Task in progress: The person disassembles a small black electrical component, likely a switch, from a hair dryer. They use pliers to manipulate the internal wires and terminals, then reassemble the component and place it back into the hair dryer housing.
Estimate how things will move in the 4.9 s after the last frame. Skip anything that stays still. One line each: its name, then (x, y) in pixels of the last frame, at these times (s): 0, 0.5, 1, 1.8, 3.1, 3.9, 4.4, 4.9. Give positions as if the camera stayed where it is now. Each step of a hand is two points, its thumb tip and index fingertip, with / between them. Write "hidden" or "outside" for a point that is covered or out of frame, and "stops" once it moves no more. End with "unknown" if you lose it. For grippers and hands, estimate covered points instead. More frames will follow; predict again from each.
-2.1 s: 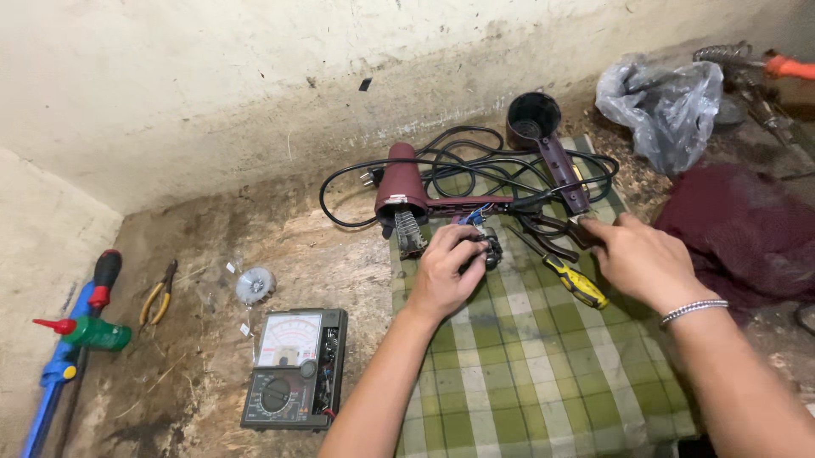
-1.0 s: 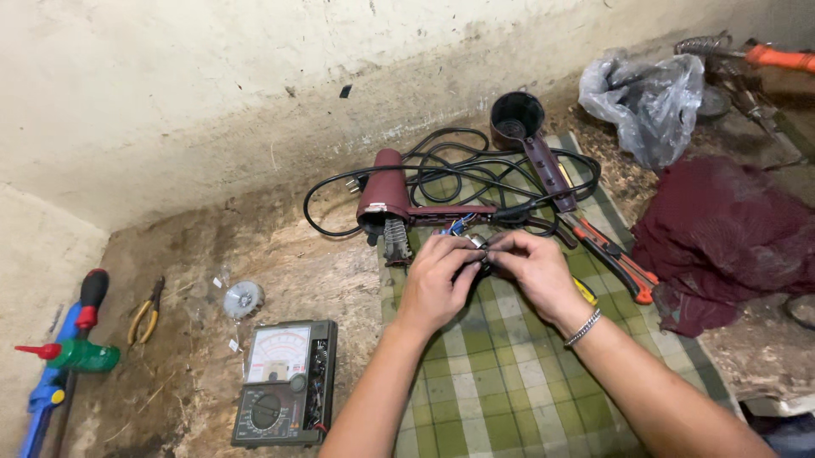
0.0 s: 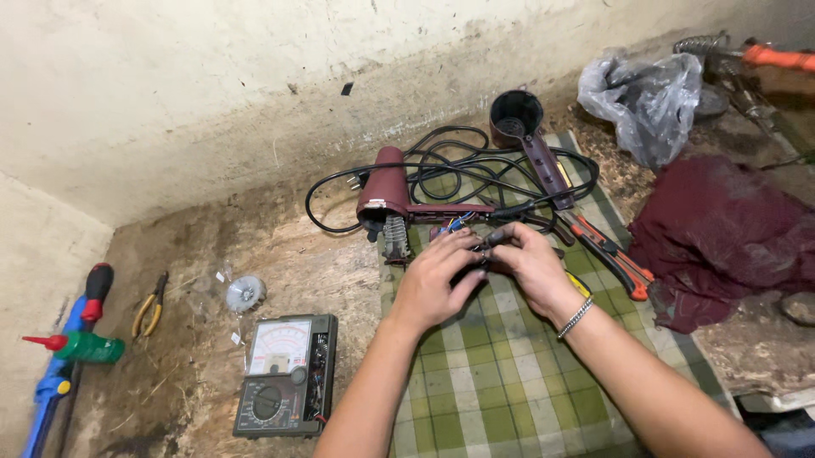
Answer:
small black electric motor: (481, 253) (466, 245) (465, 244) (467, 242) (470, 254) stops
orange and black utility knife: (614, 257) (614, 257) (614, 257) (614, 257) (596, 239) (557, 252) stops
left hand: (484, 271)/(481, 261) (468, 253)/(461, 243) (466, 250)/(461, 233) (471, 252)/(467, 230) (479, 267)/(471, 241) stops
right hand: (488, 254)/(488, 239) (473, 249)/(474, 232) (472, 255)/(470, 231) (475, 248)/(475, 229) (595, 236)/(598, 233) (515, 257)/(496, 247) (509, 253)/(493, 247) (508, 253)/(494, 251)

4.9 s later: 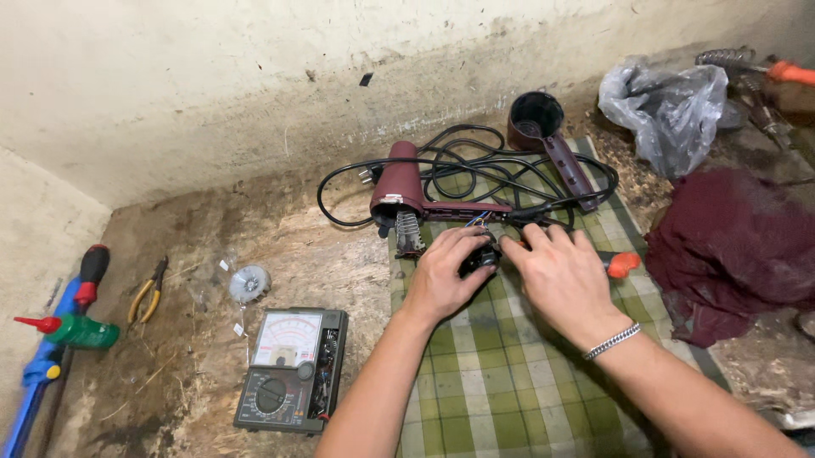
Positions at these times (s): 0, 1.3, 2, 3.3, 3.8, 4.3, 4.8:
small black electric motor: (481, 256) (483, 254) (477, 248) (480, 235) stops
orange and black utility knife: (586, 256) (623, 261) (605, 275) stops
left hand: (493, 267)/(488, 241) (488, 269)/(483, 238) (496, 275)/(454, 232) (483, 264)/(456, 211) (485, 268)/(458, 213) (482, 269)/(455, 213) (484, 267)/(454, 203)
right hand: (526, 255)/(512, 252) (576, 246)/(571, 232) (502, 230)/(484, 219) (512, 225)/(507, 231) (515, 222)/(519, 245) (514, 226)/(511, 241) (513, 225)/(508, 233)

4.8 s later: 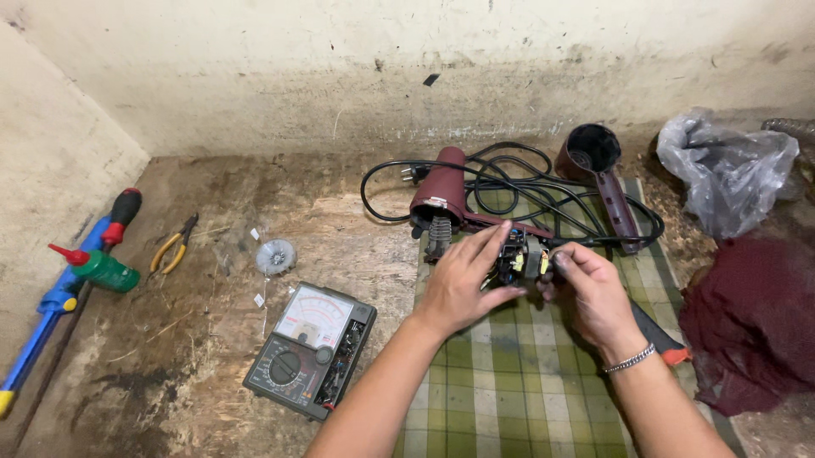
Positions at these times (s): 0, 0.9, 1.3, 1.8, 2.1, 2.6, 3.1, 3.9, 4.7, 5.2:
small black electric motor: (525, 258) (521, 242) (524, 243) (527, 245) (527, 246) (528, 247) (532, 251) (534, 255) (524, 269) (521, 271)
left hand: (524, 291)/(509, 222) (508, 260)/(494, 233) (508, 263)/(497, 237) (509, 266)/(497, 241) (509, 267)/(499, 247) (510, 268)/(500, 249) (518, 276)/(506, 256) (518, 278)/(507, 258) (529, 293)/(514, 234) (527, 291)/(501, 239)
right hand: (557, 255)/(550, 262) (543, 266)/(543, 269) (542, 269)/(545, 269) (555, 256)/(548, 277) (550, 263)/(550, 275) (556, 262)/(553, 275) (565, 254)/(554, 275) (570, 258)/(566, 277) (559, 257)/(553, 277) (556, 255)/(548, 271)

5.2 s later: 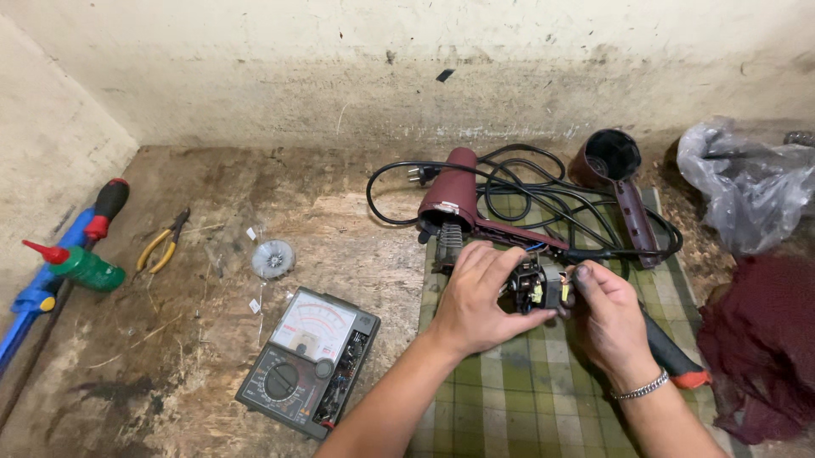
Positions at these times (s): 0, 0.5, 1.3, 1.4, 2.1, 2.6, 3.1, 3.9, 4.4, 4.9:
right hand: (577, 269)/(567, 285) (576, 272)/(566, 295) (585, 273)/(585, 317) (584, 273)/(585, 319) (579, 288)/(571, 291) (590, 283)/(580, 312) (582, 287)/(571, 283) (585, 276)/(567, 296) (571, 283)/(567, 300) (577, 278)/(568, 317)

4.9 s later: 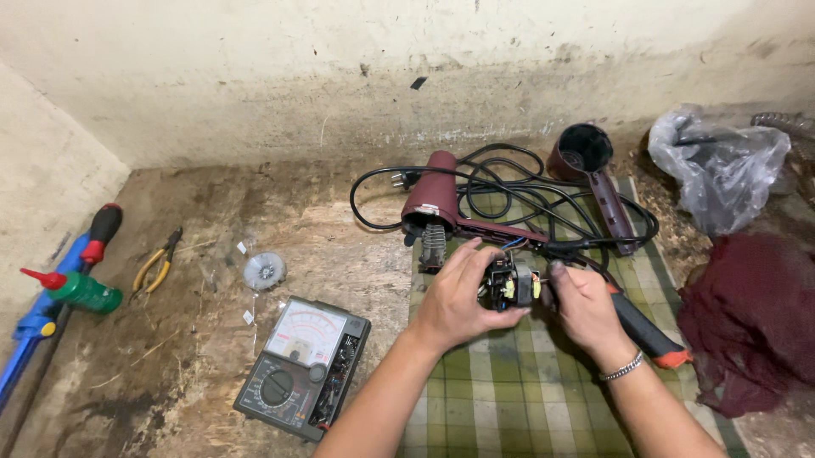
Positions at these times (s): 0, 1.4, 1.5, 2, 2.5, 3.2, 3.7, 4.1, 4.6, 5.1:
small black electric motor: (512, 284) (510, 283) (511, 282) (508, 282) (510, 283) (513, 281) (518, 287) (541, 264) (544, 268) (530, 292)
left hand: (526, 309)/(500, 252) (523, 308)/(496, 250) (523, 309)/(498, 250) (521, 303)/(495, 248) (522, 307)/(497, 250) (523, 307)/(498, 249) (529, 310)/(512, 251) (512, 287)/(462, 204) (388, 249)/(382, 209) (399, 257)/(392, 202)
right hand: (554, 267)/(548, 306) (539, 274)/(540, 288) (548, 266)/(551, 299) (549, 276)/(544, 275) (548, 274)/(545, 293) (560, 268)/(558, 299) (558, 261)/(538, 289) (552, 272)/(566, 222) (538, 278)/(546, 230) (519, 297)/(519, 262)

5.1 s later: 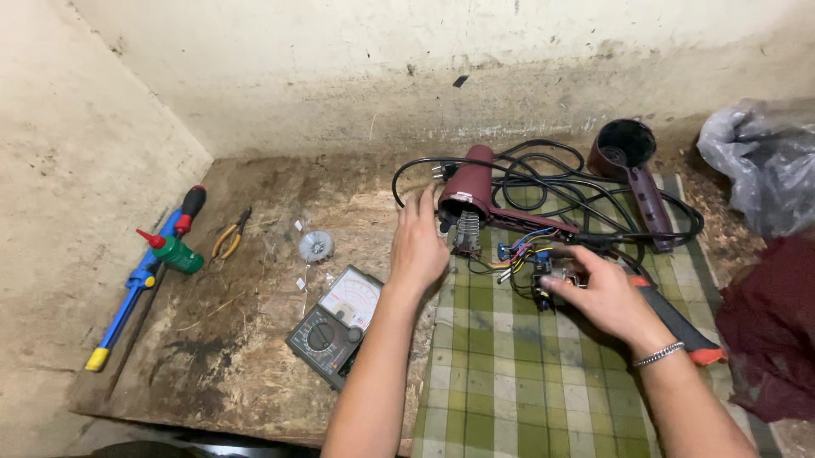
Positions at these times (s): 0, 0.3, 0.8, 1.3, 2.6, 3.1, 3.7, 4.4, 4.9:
small black electric motor: (555, 277) (553, 281) (554, 280) (554, 280) (541, 262) (571, 238) (566, 247) (590, 299) (575, 311)
maroon hair dryer body with cord: (469, 187) (469, 187) (469, 187) (469, 187) (469, 187) (470, 185) (470, 183) (488, 201) (484, 210)
maroon rag: (772, 323) (772, 323) (772, 323) outside (777, 318) stops
left hand: (434, 239)/(430, 189) (446, 252)/(425, 217) (441, 235)/(442, 232) (595, 368)/(591, 352) (437, 255)/(427, 221) (470, 263)/(448, 178) (464, 203)/(455, 163) (501, 200)/(481, 191) (497, 218)/(487, 194)
right hand: (544, 282)/(548, 250) (541, 295)/(544, 249) (630, 242)/(628, 251) outside (549, 290)/(539, 233) (562, 263)/(569, 211) (560, 272)/(566, 224) (603, 326)/(581, 272) (579, 339)/(562, 285)

